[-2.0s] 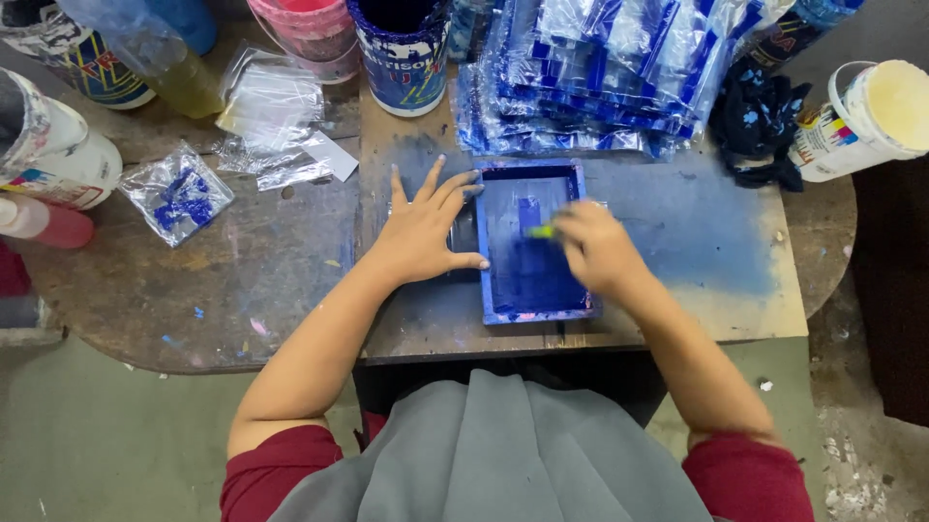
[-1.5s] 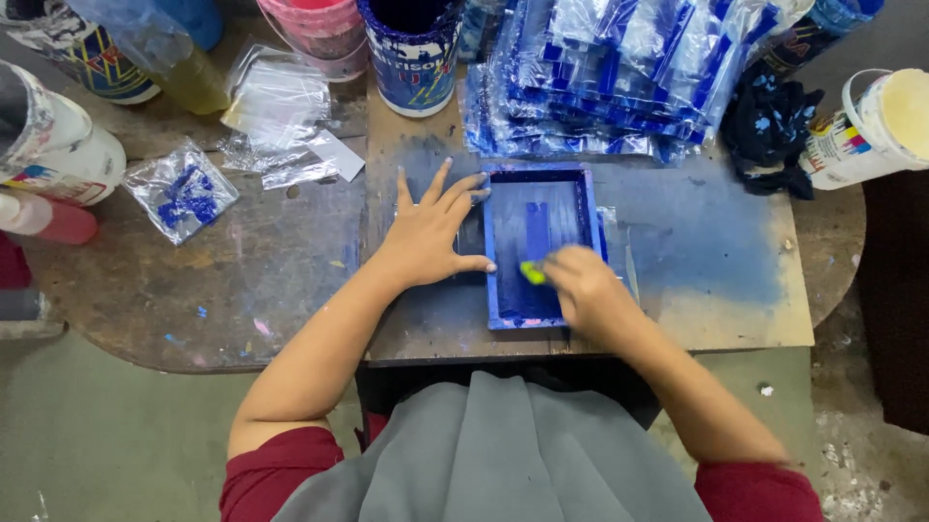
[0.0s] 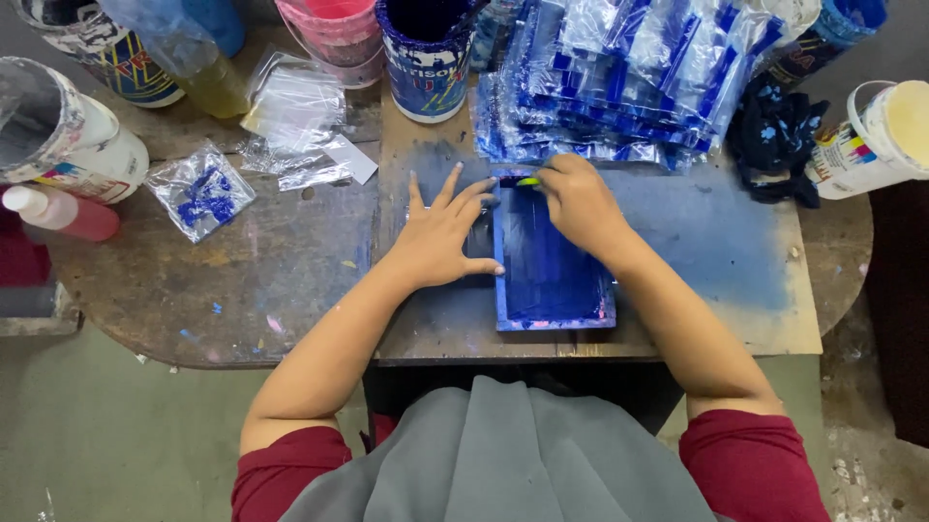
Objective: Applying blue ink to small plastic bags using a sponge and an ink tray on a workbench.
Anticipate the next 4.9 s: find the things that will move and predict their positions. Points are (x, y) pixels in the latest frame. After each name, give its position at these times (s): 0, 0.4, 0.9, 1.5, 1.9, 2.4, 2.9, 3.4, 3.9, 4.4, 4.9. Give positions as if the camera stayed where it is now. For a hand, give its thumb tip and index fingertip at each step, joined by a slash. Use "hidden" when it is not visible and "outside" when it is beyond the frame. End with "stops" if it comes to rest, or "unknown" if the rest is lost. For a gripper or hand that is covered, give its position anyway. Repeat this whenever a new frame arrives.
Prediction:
yellow-green sponge: (530, 181) (537, 290) (554, 182) (555, 311) (574, 192) (570, 266) (527, 314) (546, 215) (559, 261) (554, 259) (546, 197)
left hand: (506, 271)/(492, 201) (503, 269)/(491, 204) (505, 269)/(492, 205) (505, 270)/(488, 208) (496, 336)/(509, 249) (499, 334)/(500, 260) (500, 334)/(501, 258) (503, 337)/(499, 256) (502, 313)/(501, 235) (508, 291)/(492, 207) (509, 288)/(493, 206)
right hand: (547, 182)/(538, 183) (559, 293)/(542, 287) (574, 182)/(564, 182) (581, 320)/(565, 310) (591, 199)/(585, 193) (594, 273)/(580, 268) (547, 321)/(535, 312) (562, 225)/(558, 219) (576, 268)/(569, 260) (577, 264)/(560, 257) (567, 198)/(557, 197)

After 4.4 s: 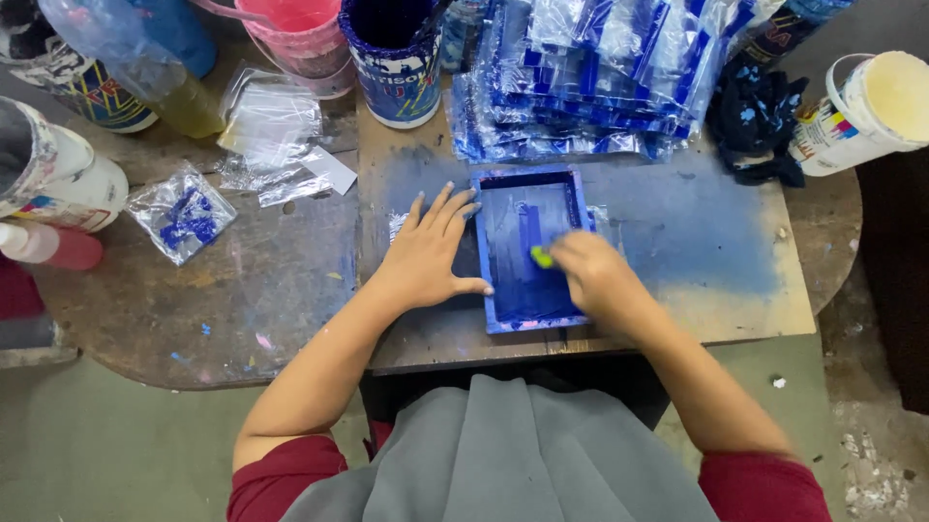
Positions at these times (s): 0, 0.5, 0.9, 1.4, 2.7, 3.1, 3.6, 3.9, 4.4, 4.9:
yellow-green sponge: (541, 257) (530, 196) (525, 273) (507, 197) (526, 269) (535, 266) (539, 259) (547, 312) (542, 191) (559, 310)
left hand: (495, 293)/(474, 209) (495, 290)/(475, 209) (494, 289)/(474, 213) (496, 291)/(476, 214) (493, 289)/(476, 216) (495, 291)/(476, 218) (494, 290)/(474, 217) (495, 290)/(474, 217) (497, 322)/(477, 251) (498, 323)/(477, 251)
right hand: (564, 261)/(547, 254) (550, 195)/(540, 194) (547, 278)/(529, 274) (528, 197)/(517, 195) (545, 273)/(529, 267) (552, 266)/(537, 265) (557, 259)/(544, 255) (568, 312)/(549, 302) (563, 192)/(554, 193) (586, 315)/(567, 308)

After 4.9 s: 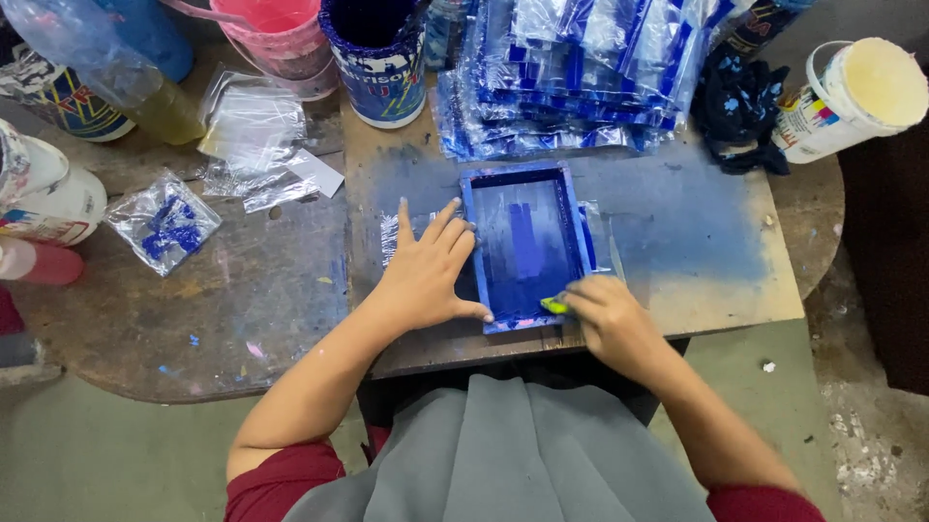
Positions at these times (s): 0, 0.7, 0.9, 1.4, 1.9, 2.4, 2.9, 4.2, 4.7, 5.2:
yellow-green sponge: (553, 304) (533, 286) (538, 295) (545, 212) (553, 274) (525, 222) (531, 267) (484, 187) (508, 314) (513, 203)
left hand: (493, 320)/(469, 248) (492, 321)/(467, 252) (491, 321)/(467, 251) (493, 325)/(467, 250) (492, 325)/(466, 253) (484, 299)/(467, 243) (479, 288)/(466, 231) (472, 284)/(467, 233) (475, 287)/(466, 233) (479, 289)/(466, 233)
right hand: (580, 309)/(562, 302) (552, 296)/(539, 293) (559, 295)/(547, 288) (565, 206)/(553, 208) (573, 273)/(557, 270) (544, 222)/(532, 217) (550, 265)/(537, 262) (503, 185)/(494, 186) (532, 311)/(513, 306) (531, 199)/(519, 201)

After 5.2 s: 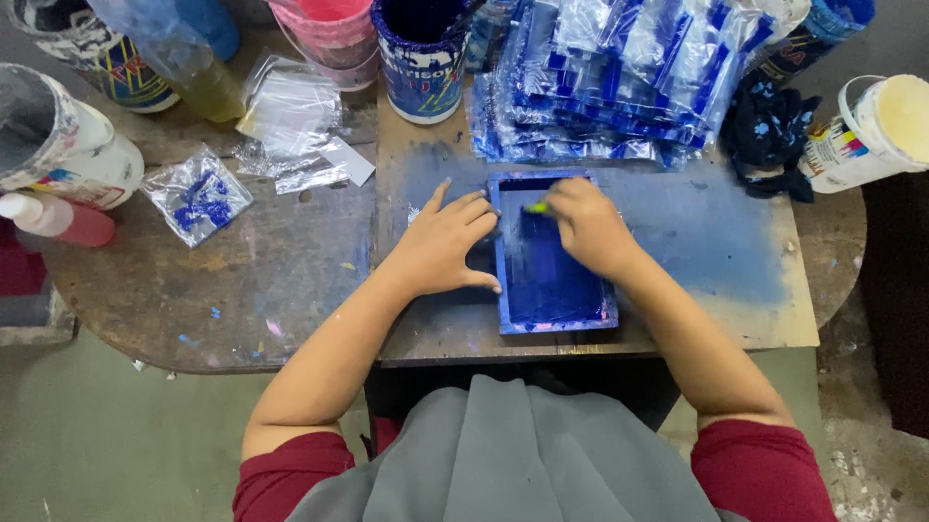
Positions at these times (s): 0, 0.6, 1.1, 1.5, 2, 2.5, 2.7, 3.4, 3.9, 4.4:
yellow-green sponge: (537, 207) (564, 231) (559, 272) (573, 242) (568, 251) (550, 307) (524, 306) (545, 273) (566, 193) (558, 282)
left hand: (498, 288)/(491, 232) (502, 288)/(490, 235) (495, 294)/(488, 235) (495, 299)/(489, 235) (496, 296)/(490, 232) (496, 294)/(487, 234) (494, 295)/(486, 234) (494, 294)/(487, 236) (501, 275)/(492, 206) (500, 270)/(493, 203)
right hand: (555, 205)/(544, 206) (584, 236)/(571, 234) (577, 277)/(561, 272) (592, 246)/(579, 239) (589, 251)/(577, 246) (573, 313)/(562, 310) (538, 312)/(532, 307) (558, 287)/(549, 280) (585, 195)/(578, 194) (581, 287)/(563, 281)

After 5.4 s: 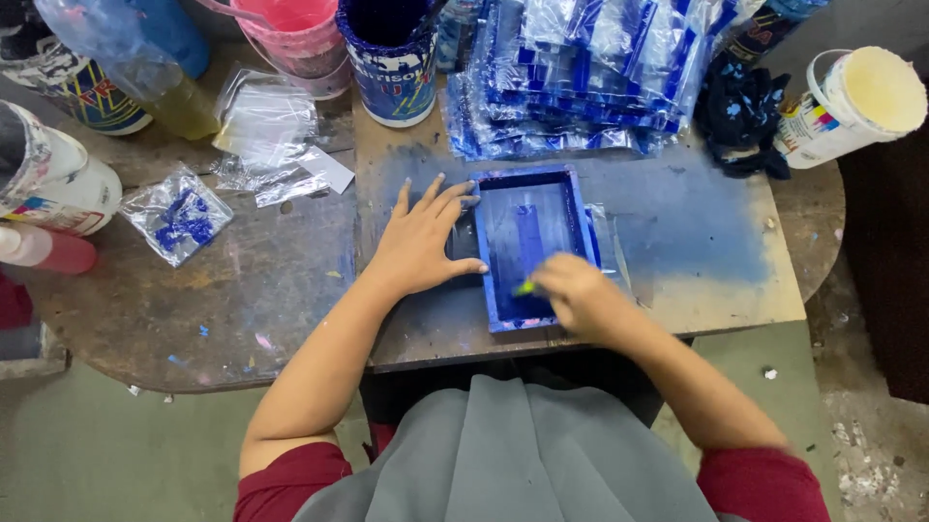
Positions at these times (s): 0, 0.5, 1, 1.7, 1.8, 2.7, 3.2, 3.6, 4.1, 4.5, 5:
yellow-green sponge: (525, 287) (501, 231) (516, 246) (535, 312) (538, 273) (547, 291) (551, 229) (558, 300) (534, 258) (544, 242) (543, 267)
right hand: (546, 288)/(528, 283) (518, 228)/(505, 224) (542, 243)/(523, 242) (557, 312)/(539, 304) (558, 273)/(539, 271) (570, 292)/(553, 284) (571, 229)/(559, 225) (581, 300)/(566, 297) (548, 267)/(540, 263) (565, 244)/(553, 239) (565, 267)/(548, 269)

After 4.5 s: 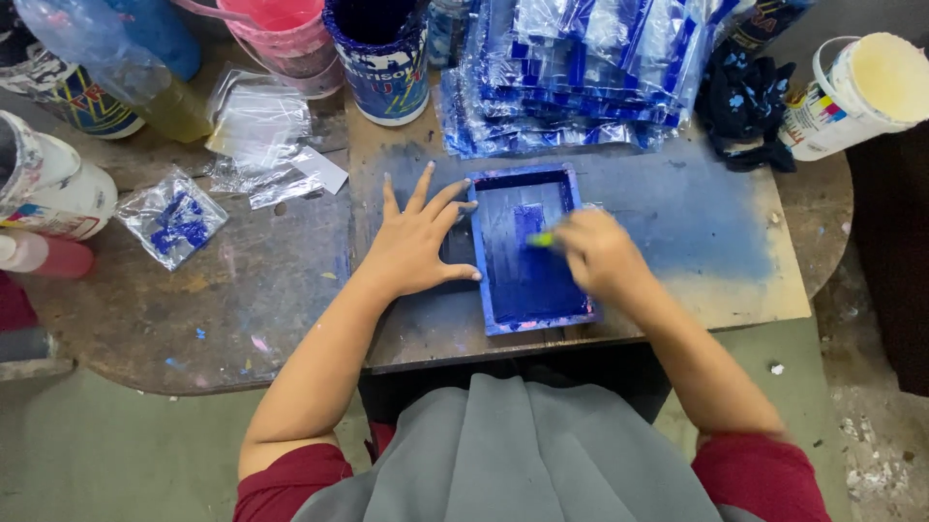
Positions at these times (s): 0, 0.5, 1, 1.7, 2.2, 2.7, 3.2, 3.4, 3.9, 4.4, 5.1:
yellow-green sponge: (541, 239) (540, 265) (520, 197) (525, 280) (498, 240) (521, 239) (526, 279) (530, 315) (538, 207) (544, 313) (553, 307)
left hand: (483, 277)/(471, 209) (483, 274)/(470, 207) (486, 266)/(468, 206) (490, 268)/(474, 182) (492, 268)/(473, 179) (488, 268)/(469, 191) (491, 285)/(467, 197) (491, 285)/(467, 200) (490, 283)/(463, 215) (487, 285)/(461, 219) (486, 258)/(463, 256)
right hand: (563, 241)/(551, 236) (564, 265)/(546, 266) (538, 193)/(531, 196) (551, 278)/(529, 278) (514, 234)/(501, 237) (542, 238)/(530, 234) (550, 283)/(531, 279) (556, 315)/(535, 310) (557, 204)/(544, 203) (569, 321)/(550, 311) (623, 249)/(606, 233)

